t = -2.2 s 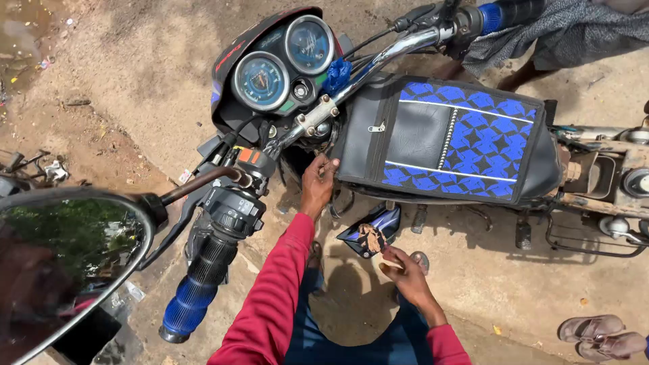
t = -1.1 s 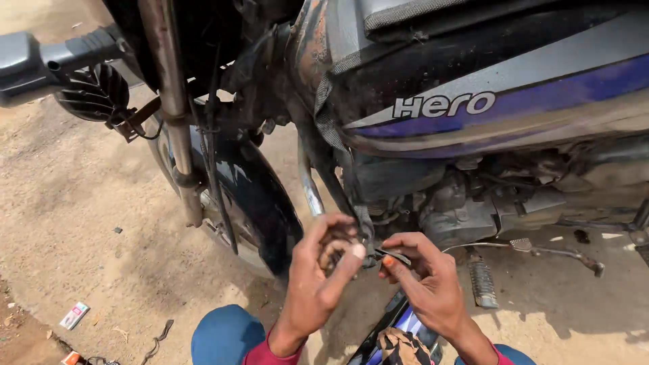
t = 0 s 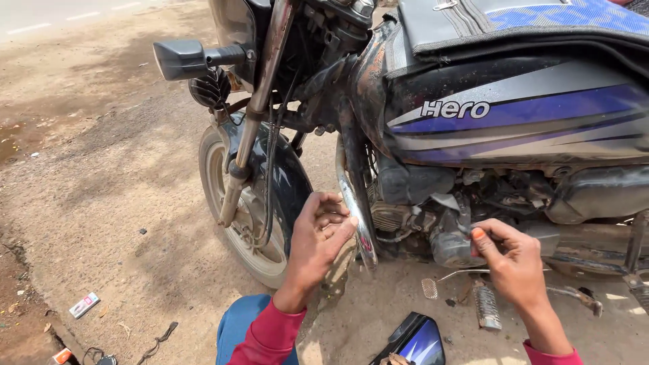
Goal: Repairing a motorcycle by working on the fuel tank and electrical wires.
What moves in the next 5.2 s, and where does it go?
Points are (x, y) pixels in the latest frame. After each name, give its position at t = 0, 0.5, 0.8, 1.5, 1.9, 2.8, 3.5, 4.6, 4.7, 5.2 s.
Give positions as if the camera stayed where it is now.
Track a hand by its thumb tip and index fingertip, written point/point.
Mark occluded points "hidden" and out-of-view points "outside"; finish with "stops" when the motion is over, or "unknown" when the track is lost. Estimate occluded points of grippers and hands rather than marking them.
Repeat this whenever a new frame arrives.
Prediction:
black tank cover strap: (461, 218) (378, 185) (364, 175) (359, 166) (337, 162) (342, 167) (329, 137) (349, 149) (349, 149) (343, 152)
left hand: (357, 223)/(344, 203) (345, 225)/(335, 203) (353, 206)/(360, 199) (316, 188)/(323, 178) (290, 137)/(291, 160) (314, 137)/(312, 156) (313, 137)/(322, 131) (327, 155)/(333, 150) stops
right hand: (474, 234)/(470, 235) (381, 257)/(381, 251) (357, 250)/(366, 247) (416, 21)/(411, 13) (409, 23)/(404, 14) (394, 54)/(383, 17) (335, 134)/(331, 144) (357, 158)/(360, 154) (352, 157)/(353, 154) (341, 167)/(341, 163)

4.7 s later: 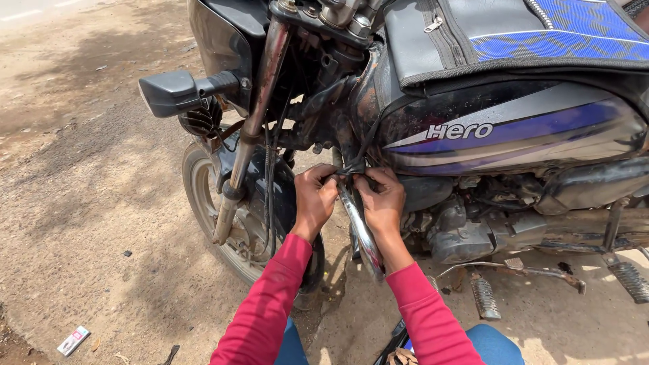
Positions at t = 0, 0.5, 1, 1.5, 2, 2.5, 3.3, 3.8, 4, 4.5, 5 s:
black tank cover strap: (354, 168) (348, 171) (344, 170) (359, 174) (351, 198) (350, 198) (354, 192) (361, 175) (352, 188) (347, 179) (347, 179)
left hand: (334, 176)/(340, 171) (333, 178)/(340, 172) (336, 180)/(336, 180) (350, 184)/(351, 175) (337, 198)/(336, 199) (336, 209)/(341, 209) (332, 207)/(328, 214) (354, 180)/(345, 170) (325, 145)/(330, 144) (341, 188)/(345, 184) (338, 185)/(337, 186)
right hand: (357, 176)/(358, 172) (347, 187)/(346, 182) (347, 183)/(352, 179) (359, 241)/(356, 218) (336, 246)/(330, 242) (345, 256)/(345, 252) (339, 228)/(336, 226) (352, 201)/(346, 190) (345, 188)/(344, 187) (368, 181)/(356, 174) (360, 179)/(360, 173)

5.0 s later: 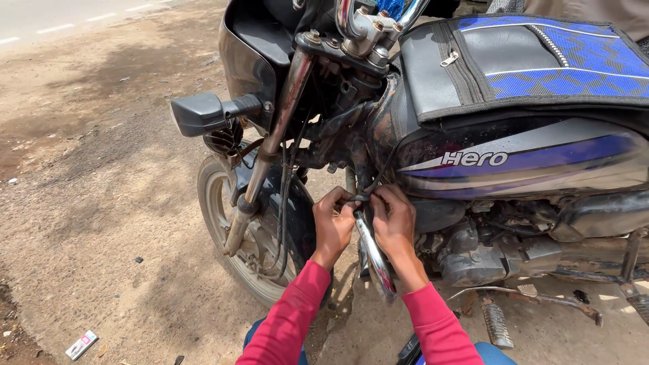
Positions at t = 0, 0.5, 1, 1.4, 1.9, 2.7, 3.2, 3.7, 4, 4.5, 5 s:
black tank cover strap: (362, 196) (362, 197) (363, 195) (369, 202) (367, 202) (371, 203) (378, 214) (376, 208) (372, 202) stops
left hand: (352, 201)/(352, 202) (352, 203)/(356, 197) (355, 202)/(354, 206) (367, 209)/(365, 207) (370, 213)/(368, 205) (368, 211)/(372, 207) (377, 232)/(375, 215) (371, 200)/(368, 203) (370, 197)/(367, 195) (370, 211)/(371, 200) (366, 210)/(368, 196)
right hand: (375, 197)/(375, 190) (370, 202)/(379, 192) (345, 212)/(355, 207) (371, 230)/(377, 229) (369, 257)/(365, 235) (357, 252)/(360, 254) (391, 223)/(399, 245) (372, 224)/(375, 209) (375, 212)/(380, 207) (381, 211)/(384, 204) (382, 213)/(384, 202)

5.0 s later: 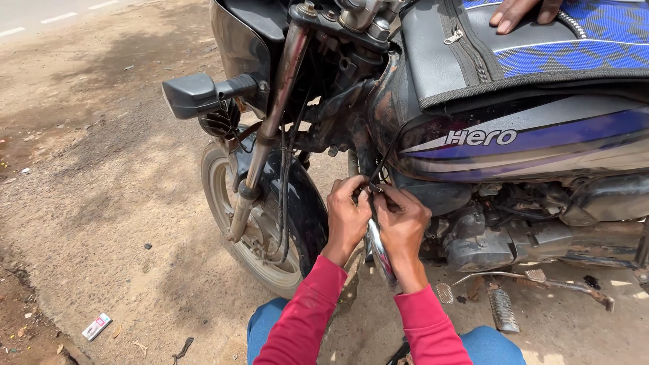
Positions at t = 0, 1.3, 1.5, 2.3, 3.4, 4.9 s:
black tank cover strap: (373, 182) (367, 181) (368, 180) (374, 176) (372, 184) (390, 174)
left hand: (364, 191)/(366, 178) (362, 190)/(362, 172) (366, 199)/(365, 165) (365, 203)/(368, 180) (362, 184)/(363, 179) (397, 185)/(388, 176)
right hand: (379, 194)/(381, 183) (376, 188)/(379, 182) (377, 188)/(377, 181) (375, 187)/(379, 184) (374, 200)/(378, 199) (389, 215)/(387, 211)

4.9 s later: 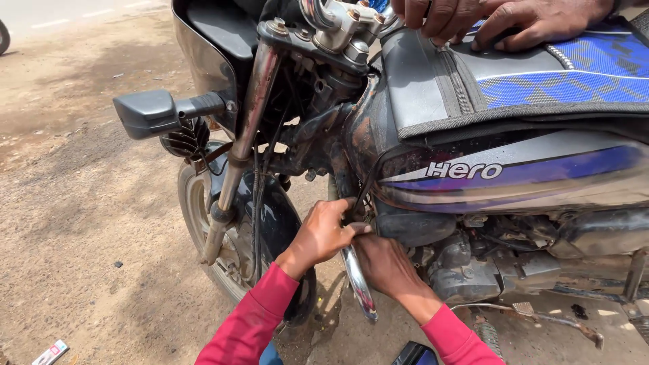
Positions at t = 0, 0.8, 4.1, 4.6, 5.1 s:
chrome handlebar with blue and black grips: (350, 22) (350, 22) outside outside outside
left hand: (364, 217)/(356, 205) (345, 218)/(351, 204) outside outside outside
right hand: (359, 247)/(356, 242) (366, 254)/(356, 223) unknown

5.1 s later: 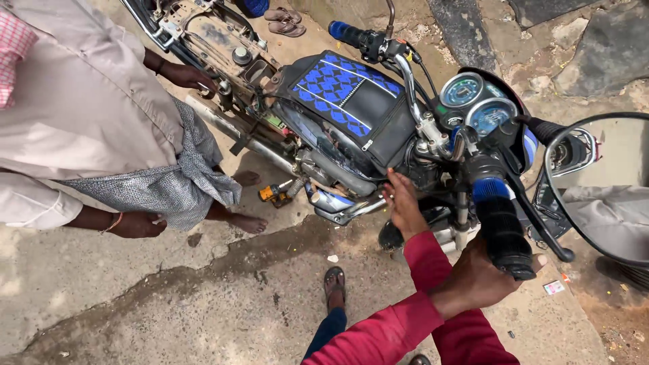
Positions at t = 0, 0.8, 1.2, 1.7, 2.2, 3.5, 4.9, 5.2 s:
black tank cover strap: hidden (392, 200) (388, 207) (400, 208) (399, 220) (395, 224) stops
left hand: (540, 268)/(515, 251) (375, 173)/(368, 171) (386, 171)/(378, 176) (402, 222)/(403, 221) (400, 231)/(404, 227) (388, 233)/(391, 229) (385, 216)/(388, 214) (388, 219)/(390, 215)
right hand: (390, 172)/(392, 174) (410, 218)/(395, 226) (389, 219)/(389, 216) (404, 229)/(400, 216) (409, 234)/(413, 225) (400, 231)/(400, 227) (391, 225)/(393, 222) (390, 227)/(395, 222)

